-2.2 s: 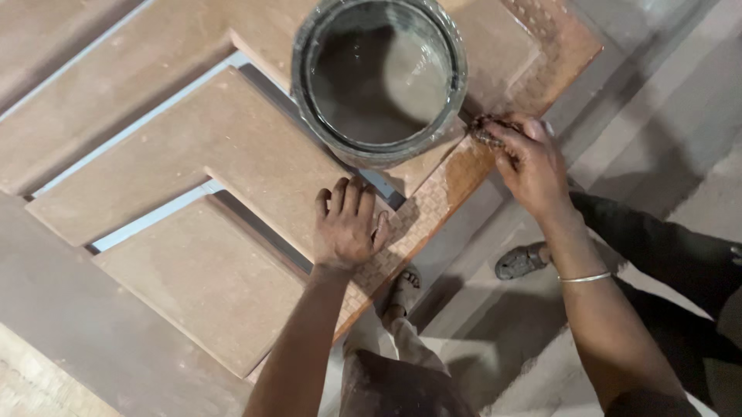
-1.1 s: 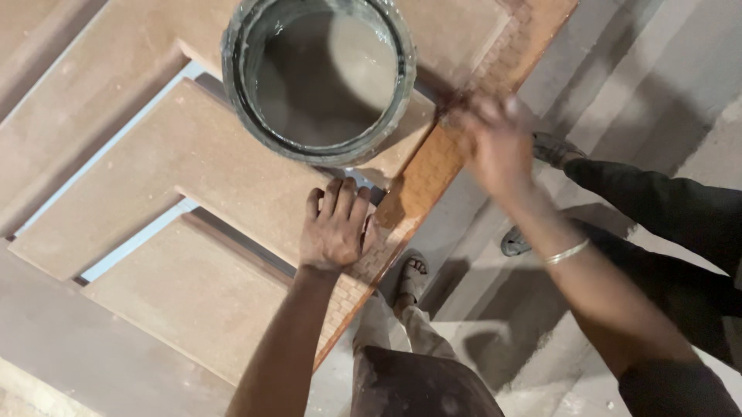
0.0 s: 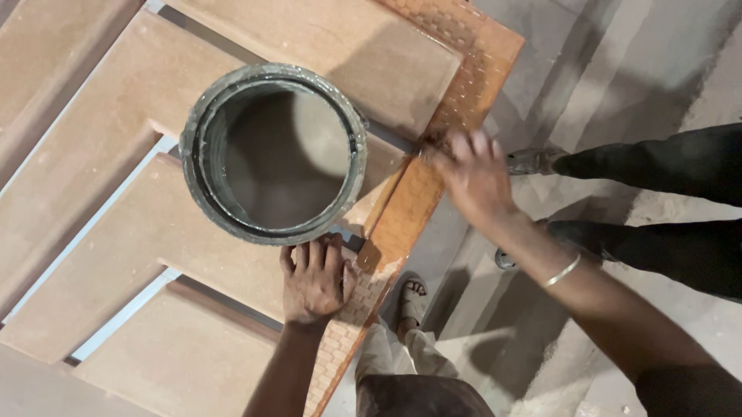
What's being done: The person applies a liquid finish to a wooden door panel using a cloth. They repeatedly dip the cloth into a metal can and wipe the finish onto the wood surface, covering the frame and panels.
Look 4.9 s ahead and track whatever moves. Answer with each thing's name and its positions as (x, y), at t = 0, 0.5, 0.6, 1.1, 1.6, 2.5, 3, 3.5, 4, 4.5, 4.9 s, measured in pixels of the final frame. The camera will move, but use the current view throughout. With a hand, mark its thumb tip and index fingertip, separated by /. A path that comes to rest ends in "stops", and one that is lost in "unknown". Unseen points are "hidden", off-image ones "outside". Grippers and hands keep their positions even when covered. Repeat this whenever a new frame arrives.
brown patterned cloth: (436, 147) (444, 121) (436, 143) (470, 78) (377, 254) (325, 342) (325, 331) (318, 367) (303, 388) (296, 401) (287, 411)
left hand: (349, 264)/(333, 232) (346, 265)/(332, 234) (346, 265)/(332, 233) (346, 264)/(329, 232) (345, 268)/(325, 235) (248, 356)/(232, 332) (252, 355)/(234, 327) (248, 357)/(233, 329) (208, 382)/(180, 357) (208, 384)/(184, 355) (209, 382)/(188, 351)
right hand: (453, 168)/(434, 154) (462, 147)/(451, 128) (452, 171)/(435, 152) (491, 109)/(471, 86) (409, 265)/(384, 249) (346, 353)/(319, 346) (349, 348)/(316, 331) (328, 392)/(306, 380) (311, 406)/(282, 402) outside/(286, 410) outside

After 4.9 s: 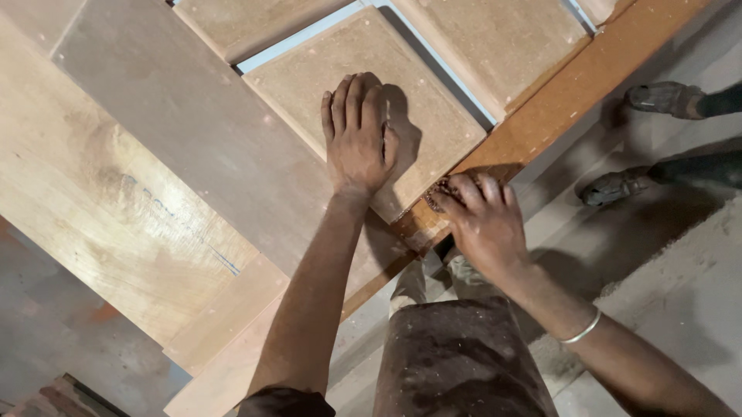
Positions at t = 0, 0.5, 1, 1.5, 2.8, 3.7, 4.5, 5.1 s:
brown patterned cloth: (442, 193) (507, 123) (495, 167) (434, 225) (631, 58) (562, 123) (549, 109) outside
left hand: (390, 123)/(373, 86) (388, 126)/(374, 88) (392, 125)/(374, 89) (391, 122)/(372, 88) (395, 127)/(373, 92) (515, 98)/(503, 56) (518, 91)/(510, 50) (513, 95)/(502, 53)
right hand: (448, 219)/(435, 200) (516, 152)/(502, 131) (512, 188)/(481, 170) (449, 254)/(427, 232) (646, 87)/(626, 61) (570, 163)/(554, 133) (554, 134)/(537, 100) outside

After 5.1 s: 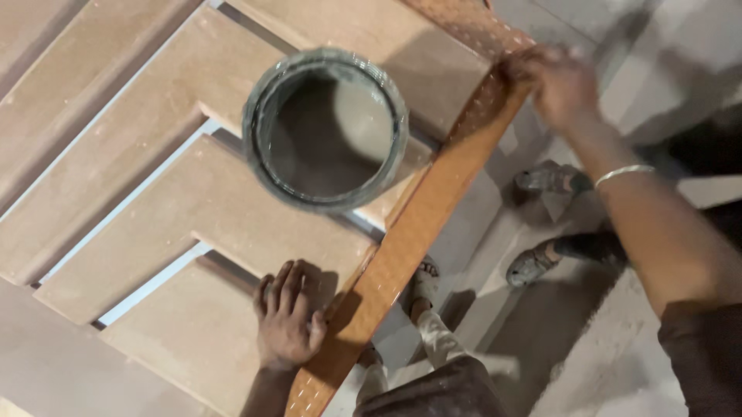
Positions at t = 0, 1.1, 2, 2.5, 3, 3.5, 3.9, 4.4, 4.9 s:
open metal can: (326, 131) (326, 131) (326, 131) (349, 130) (355, 128) (301, 190) (175, 358) outside outside
brown patterned cloth: (517, 66) outside (469, 235) (312, 126) (313, 119) (253, 247) outside outside outside
left hand: (318, 310)/(304, 275) (465, 164)/(452, 118) (393, 304)/(376, 280) (294, 220)/(285, 204) (309, 173)/(279, 149) (274, 254)/(260, 225) outside/(120, 403) outside outside
right hand: (542, 82)/(523, 65) outside (469, 205)/(443, 198) (308, 152)/(308, 130) (315, 143)/(299, 109) (257, 277)/(252, 253) outside outside outside

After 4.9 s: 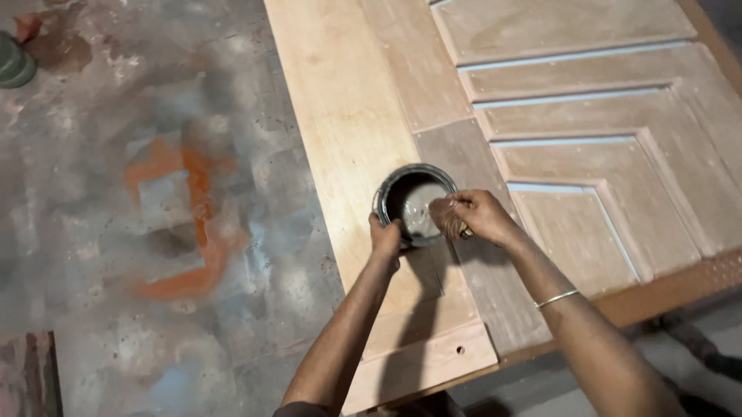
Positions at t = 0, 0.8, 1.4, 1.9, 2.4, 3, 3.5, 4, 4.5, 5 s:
brown patterned cloth: (449, 218) (411, 375) (355, 383) (417, 359) (495, 331) (338, 399) (378, 412) (503, 372) (491, 332) (494, 295)
left hand: (399, 222)/(384, 209) (400, 312)/(406, 294) (416, 317)/(432, 298) stops
right hand: (456, 206)/(450, 199) (406, 375)/(419, 354) (344, 395)/(345, 368) (409, 393)/(408, 352) (488, 349)/(488, 323) (320, 415)/(327, 390) (383, 413)/(396, 400) (507, 372)/(525, 367) (490, 339)/(489, 324) (488, 298)/(485, 282)

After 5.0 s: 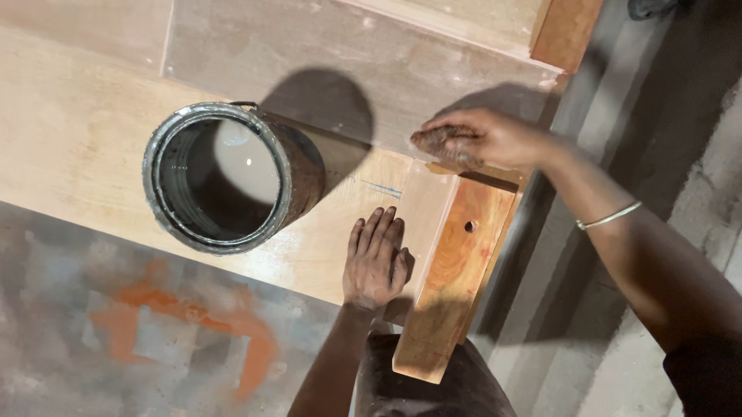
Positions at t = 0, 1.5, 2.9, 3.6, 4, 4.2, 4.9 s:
brown patterned cloth: (445, 142) (406, 192) (459, 182) (374, 292) (401, 224) (424, 161) (452, 123)
left hand: (400, 254)/(395, 221) (346, 233)/(360, 198) (350, 238)/(360, 208) (347, 235)/(362, 206) (353, 238)/(364, 207) stops
right hand: (443, 154)/(424, 137) (399, 224)/(400, 195) (456, 187)/(471, 174) (379, 309)/(377, 279) (405, 239)/(405, 212) (428, 196)/(429, 161) (454, 145)/(465, 123)

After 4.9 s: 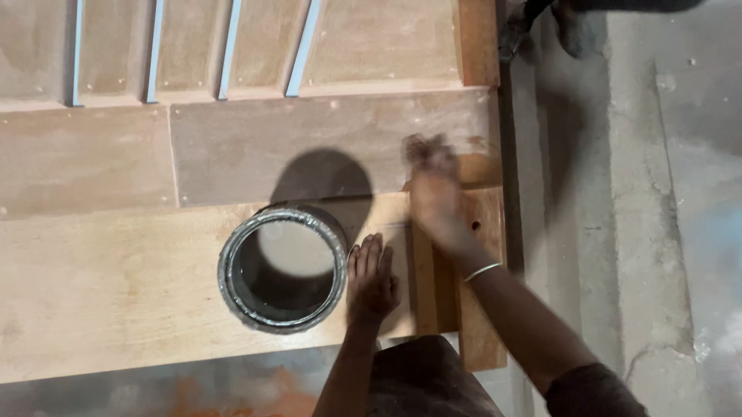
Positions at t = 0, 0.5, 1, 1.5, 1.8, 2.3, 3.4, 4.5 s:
open metal can: (283, 269) (283, 269) (283, 269) (289, 263) (276, 262) (224, 156) (207, 119) (207, 119)
brown patterned cloth: (424, 152) (520, 161) (529, 348) (365, 260) (286, 251) (262, 165) (386, 218) (395, 207)
left hand: (389, 277)/(388, 247) (393, 270)/(389, 239) (370, 311)/(367, 292) (265, 261)/(247, 236) (259, 263)/(252, 218) (208, 151)/(203, 115) (187, 202)/(183, 185) (268, 244)/(276, 217)
right hand: (434, 168)/(434, 149) (524, 170)/(518, 144) (536, 347)/(530, 321) (372, 291)/(370, 251) (288, 261)/(283, 236) (267, 149)/(258, 135) (381, 215)/(395, 197) (382, 201)/(396, 198)

